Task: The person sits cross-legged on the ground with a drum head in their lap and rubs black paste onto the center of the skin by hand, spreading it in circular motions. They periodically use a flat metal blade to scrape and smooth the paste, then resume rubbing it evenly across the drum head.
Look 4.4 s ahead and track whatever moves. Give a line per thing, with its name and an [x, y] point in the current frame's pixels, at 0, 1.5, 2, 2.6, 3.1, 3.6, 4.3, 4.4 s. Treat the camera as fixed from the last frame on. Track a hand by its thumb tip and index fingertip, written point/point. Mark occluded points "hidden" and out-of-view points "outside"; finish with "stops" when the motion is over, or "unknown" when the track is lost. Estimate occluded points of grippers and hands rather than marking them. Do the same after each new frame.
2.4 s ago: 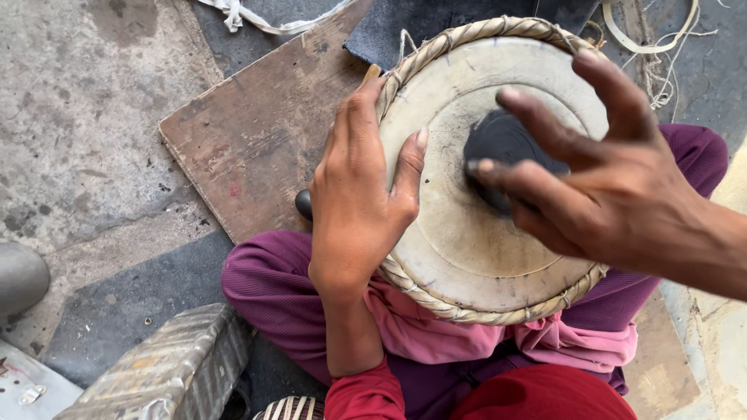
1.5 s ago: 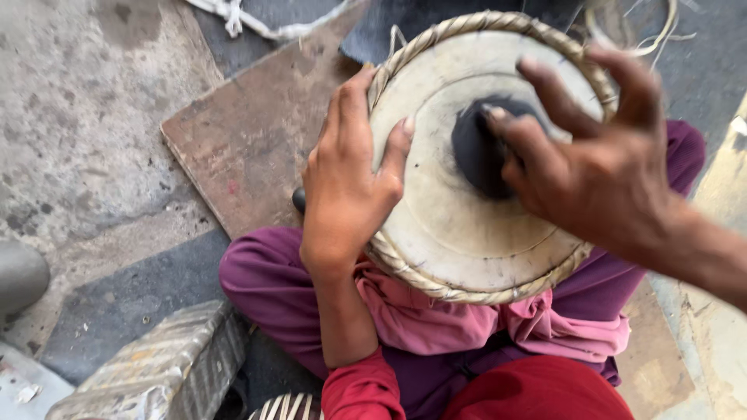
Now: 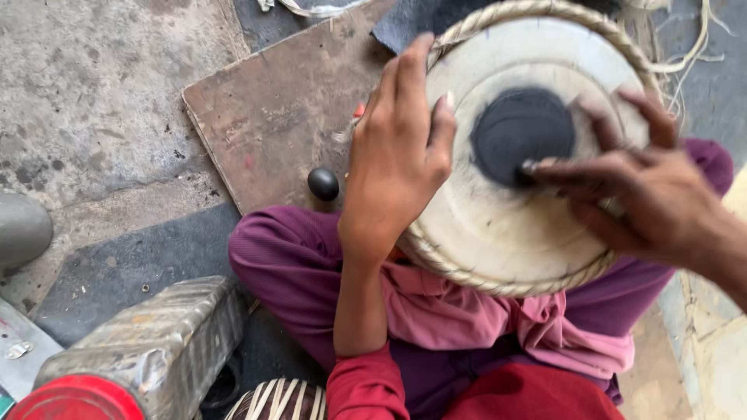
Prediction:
tabla drum with braided rim: [528, 146] [534, 150] [535, 152] [532, 155] [542, 143] [548, 144] stops
left hand: [445, 92]/[426, 27] [439, 105]/[422, 47] [438, 107]/[421, 53] [435, 106]/[419, 54] [472, 107]/[442, 35] [468, 116]/[442, 54] stops
right hand: [576, 189]/[552, 166] [537, 158]/[524, 134] [546, 206]/[536, 187] [624, 183]/[643, 157] [591, 175]/[592, 146] [543, 210]/[520, 190] [562, 228]/[555, 211] [554, 220]/[537, 207]

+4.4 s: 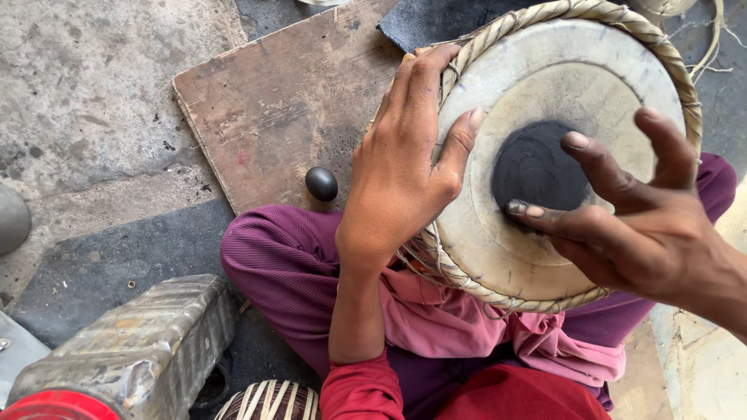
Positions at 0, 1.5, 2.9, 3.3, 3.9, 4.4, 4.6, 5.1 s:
tabla drum with braided rim: [560, 156] [557, 157] [548, 152] [550, 151] [553, 162] [567, 198] [558, 202] [510, 175]
left hand: [474, 118]/[449, 53] [470, 112]/[451, 49] [465, 126]/[429, 51] [468, 131]/[441, 51] [486, 163]/[454, 68] [492, 226]/[471, 159] [492, 234]/[475, 158] [452, 204]/[421, 112]
right hand: [554, 228]/[539, 215] [571, 219]/[571, 201] [558, 246]/[548, 216] [539, 216]/[519, 196] [579, 325]/[586, 250] [600, 327]/[619, 262] [549, 310]/[557, 261] [547, 307]/[544, 262]

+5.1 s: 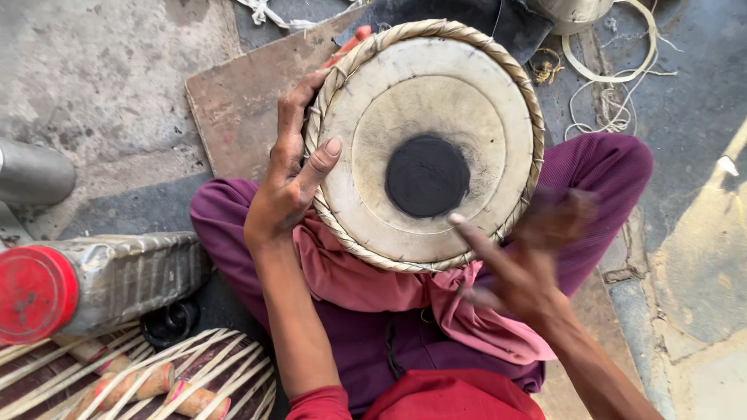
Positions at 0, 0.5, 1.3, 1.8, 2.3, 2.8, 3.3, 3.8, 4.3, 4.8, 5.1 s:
tabla drum with braided rim: [425, 146] [385, 111] [390, 103] stops
flat metal blade: hidden hidden hidden [359, 192] [645, 213] [642, 218] [642, 253] [620, 254] [599, 262] [601, 234] [518, 264]
left hand: [342, 144]/[322, 77] [295, 97]/[284, 54] [382, 147]/[367, 99] [366, 261]/[395, 260] [518, 250]/[511, 248] [505, 248]/[489, 265] [505, 256]/[492, 271] [488, 258]/[472, 270] [477, 260]/[463, 279] [513, 260]/[483, 271] [478, 278]/[443, 285]
right hand: [465, 270]/[465, 229] [541, 63]/[556, 49] [598, 66]/[581, 60] [536, 225]/[533, 181] [672, 245]/[617, 213] [615, 250]/[712, 209] [622, 232]/outside [600, 281]/[650, 195] [608, 297]/[546, 196] [612, 235]/[679, 212] [544, 247]/[544, 217]

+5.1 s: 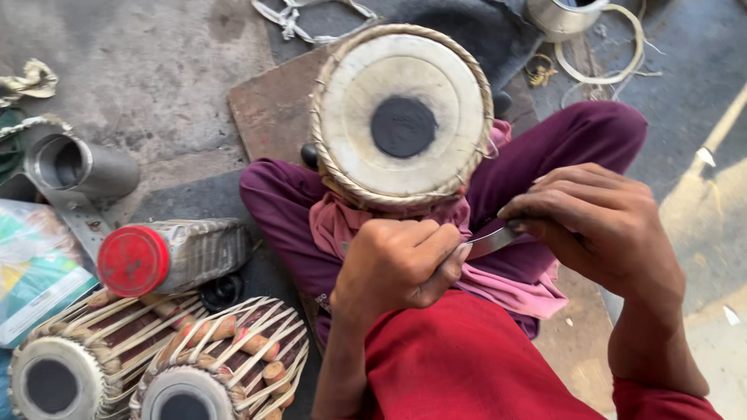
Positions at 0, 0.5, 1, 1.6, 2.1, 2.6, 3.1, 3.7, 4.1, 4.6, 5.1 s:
flat metal blade: [496, 239] [427, 170] [445, 143] [413, 135] [440, 182] [400, 108] [407, 120] [409, 176] [400, 115] [403, 173] [472, 93]
left hand: [466, 248]/[441, 254] [378, 203]/[368, 214] [397, 176]/[387, 181] [370, 161]/[363, 179] [398, 189]/[416, 182] [355, 144]/[350, 119] [350, 160]/[365, 137] [344, 212]/[362, 189] [341, 146]/[356, 125] [345, 196]/[358, 181] [414, 190]/[409, 170]
right hand: [517, 227]/[516, 204] [507, 16]/[494, 5] outside [530, 25]/outside [482, 175]/[475, 161] [457, 129]/[449, 116] [463, 145]/[448, 128] [473, 184]/[451, 173] [464, 132]/[441, 120] [470, 187]/[443, 172] [510, 172]/[499, 154]

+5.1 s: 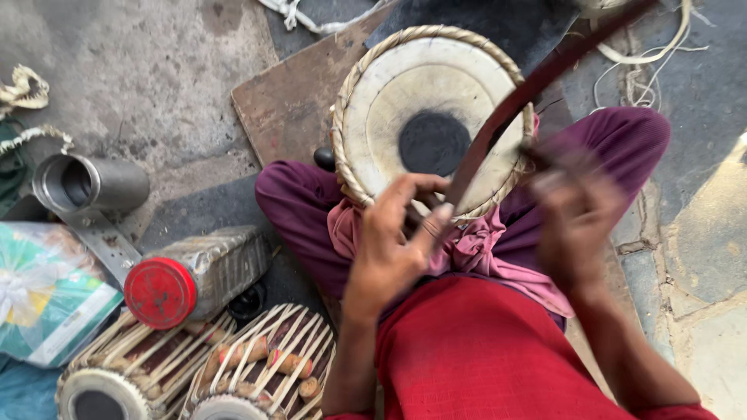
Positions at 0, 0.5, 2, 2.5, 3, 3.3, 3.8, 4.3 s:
flat metal blade: [514, 103] [578, 91] [290, 173] [270, 200] [277, 196] [285, 181] [308, 74] hidden
dark grey paste mixing sheet: [484, 21] [484, 21] [484, 21] outside [467, 23] [465, 35] [509, 48] [509, 48]
left hand: [447, 210]/[441, 187] [501, 219]/[497, 203] [310, 229]/[307, 220] [300, 232]/[292, 230] [305, 228]/[297, 226] [309, 218]/[304, 214] [321, 106]/[308, 90] [362, 47]/[364, 51]
right hand: [548, 179]/[535, 158] [527, 191]/[507, 176] [479, 43]/[466, 27] outside unknown

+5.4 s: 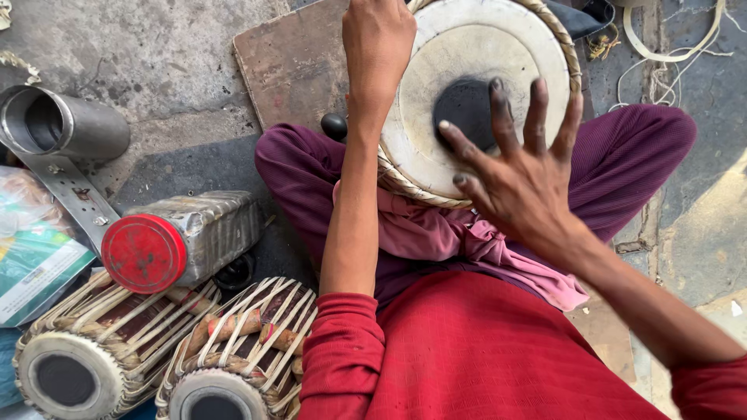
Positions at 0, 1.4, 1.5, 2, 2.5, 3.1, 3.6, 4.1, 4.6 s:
left hand: outside/[391, 10] outside outside [322, 15]/outside outside outside outside outside outside
right hand: [457, 171]/[448, 127] [472, 148]/[481, 98] [471, 160]/[496, 110] [559, 95]/[563, 56] [498, 172]/[482, 136] [508, 171]/[499, 125] [488, 125]/[479, 84] [482, 176]/[475, 125] [489, 170]/[499, 122]

